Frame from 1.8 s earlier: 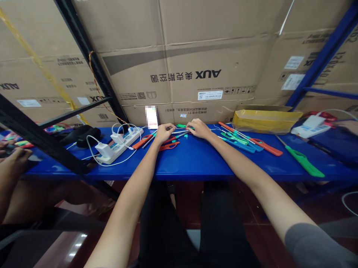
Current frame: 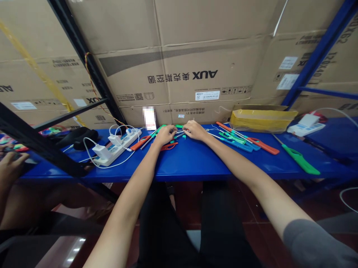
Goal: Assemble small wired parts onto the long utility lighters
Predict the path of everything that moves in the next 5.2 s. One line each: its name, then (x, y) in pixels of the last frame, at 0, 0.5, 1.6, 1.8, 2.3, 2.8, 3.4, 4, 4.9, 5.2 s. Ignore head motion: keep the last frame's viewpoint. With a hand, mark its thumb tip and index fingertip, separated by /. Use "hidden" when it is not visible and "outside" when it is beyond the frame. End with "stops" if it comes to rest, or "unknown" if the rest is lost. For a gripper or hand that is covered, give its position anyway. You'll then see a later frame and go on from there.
left hand: (176, 131)/(178, 132) (176, 131)/(178, 132) (178, 131)/(176, 133) (178, 131)/(176, 133) (179, 131)/(177, 133) (172, 129)/(172, 129) (172, 127)/(170, 126) stops

